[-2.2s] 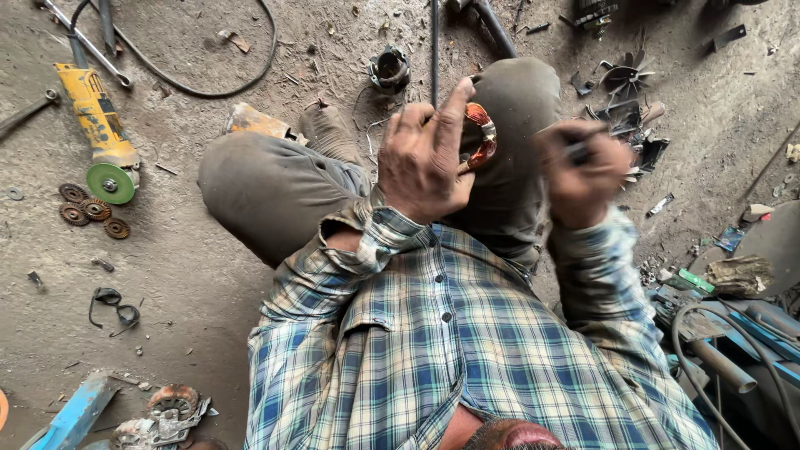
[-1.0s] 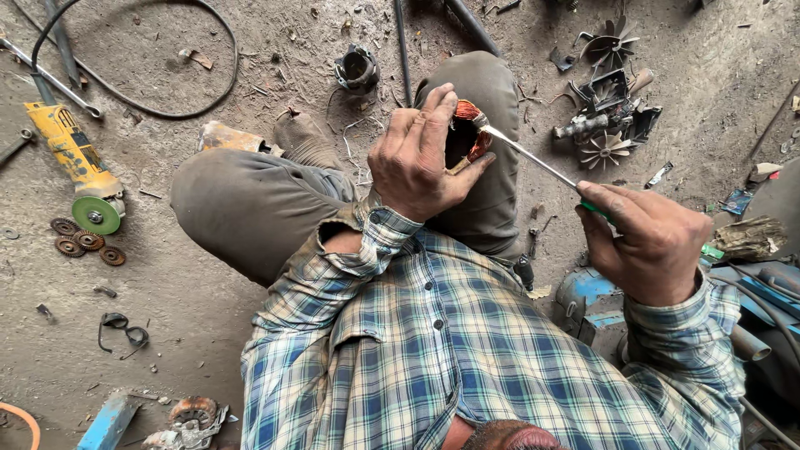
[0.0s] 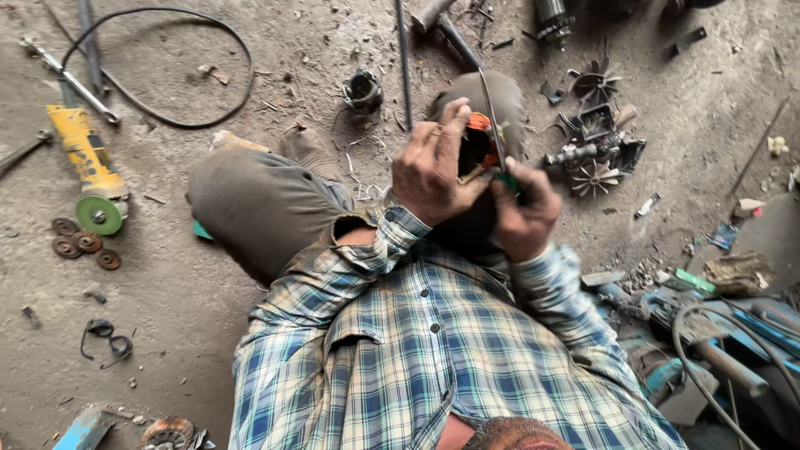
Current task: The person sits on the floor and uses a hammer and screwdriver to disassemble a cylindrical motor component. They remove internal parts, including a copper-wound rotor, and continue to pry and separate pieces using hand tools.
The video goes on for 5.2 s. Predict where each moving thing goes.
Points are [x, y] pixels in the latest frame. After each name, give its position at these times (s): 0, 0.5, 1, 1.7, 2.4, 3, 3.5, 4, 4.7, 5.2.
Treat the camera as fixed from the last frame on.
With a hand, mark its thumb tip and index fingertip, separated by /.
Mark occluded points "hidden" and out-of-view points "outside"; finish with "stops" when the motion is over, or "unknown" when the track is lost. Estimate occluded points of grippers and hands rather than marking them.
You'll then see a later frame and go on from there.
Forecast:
copper-wound motor stator: [470, 146] [473, 146] [470, 142] [472, 147] [471, 147] [459, 145] [471, 156] [469, 154] [487, 170] [475, 173]
green-handled screwdriver: [496, 140] [551, 199] [537, 184] [557, 200] [549, 194] [510, 184] [556, 199] [548, 196] [515, 128] [575, 140]
left hand: [495, 166]/[462, 100] [491, 172]/[468, 105] [489, 166]/[461, 99] [487, 173]/[464, 106] [485, 170]/[467, 106] [483, 165]/[454, 105] [488, 175]/[466, 112] [485, 173]/[467, 111] [496, 188]/[484, 133] [477, 194]/[479, 135]
right hand: [502, 189]/[512, 173] [571, 228]/[577, 212] [549, 210]/[552, 196] [564, 223]/[571, 208] [564, 221]/[569, 205] [517, 199]/[523, 188] [569, 223]/[578, 210] [561, 221]/[567, 206] [524, 173]/[529, 157] [524, 191]/[530, 171]

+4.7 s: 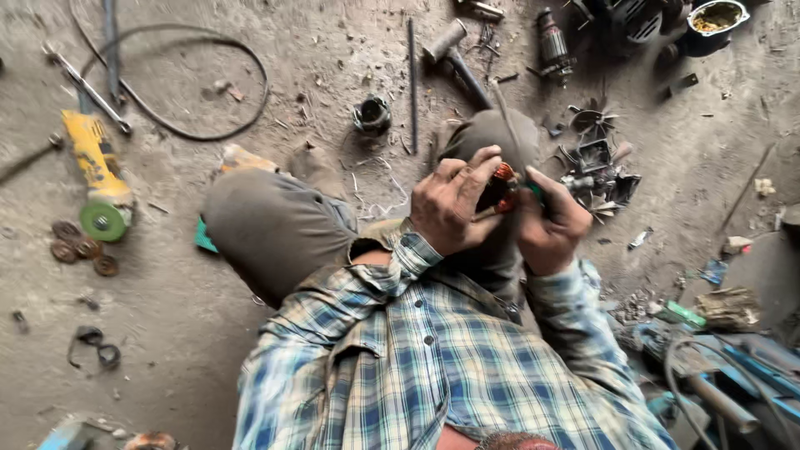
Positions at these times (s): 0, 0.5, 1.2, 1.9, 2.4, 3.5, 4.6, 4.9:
copper-wound motor stator: [490, 189] [480, 191] [483, 191] [477, 176] [502, 169] [502, 171] [500, 174] [494, 175]
green-handled screwdriver: [518, 150] [574, 164] [560, 116] [560, 118] [605, 222] [576, 215] [585, 221] [583, 214]
left hand: [498, 206]/[489, 154] [481, 212]/[485, 155] [495, 218]/[487, 153] [467, 194]/[486, 137] [514, 192]/[509, 134] [516, 187]/[507, 132] [512, 196]/[507, 139] [507, 194]/[505, 139]
right hand: [525, 193]/[531, 178] [526, 210]/[531, 191] [519, 177]/[518, 184] [525, 180]/[514, 168] [607, 249]/[624, 225] [590, 238]/[593, 222] [599, 243]/[599, 225] [604, 236]/[596, 216]

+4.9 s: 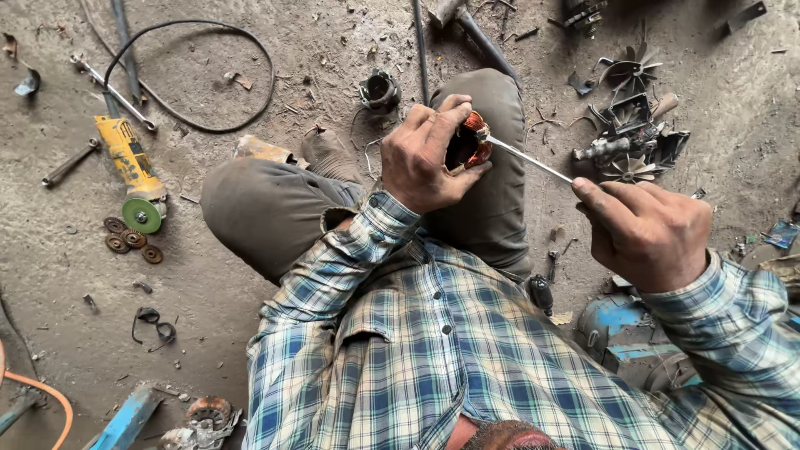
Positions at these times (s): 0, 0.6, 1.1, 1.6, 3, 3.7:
copper-wound motor stator: [461, 143] [450, 131] [456, 137] [465, 140] [490, 178] [478, 192]
green-handled screwdriver: [562, 177] [542, 162] [497, 153] [553, 187] [575, 141] [495, 127]
left hand: [481, 162]/[464, 103] [475, 148]/[441, 93] [480, 149]/[447, 95] [492, 159]/[461, 103] [513, 195]/[490, 146] [494, 218]/[485, 159]
right hand: [589, 199]/[575, 178] [561, 193]/[550, 174] [515, 181]/[516, 164] [572, 219]/[574, 195] [539, 195]/[542, 164] [529, 188]/[513, 177]

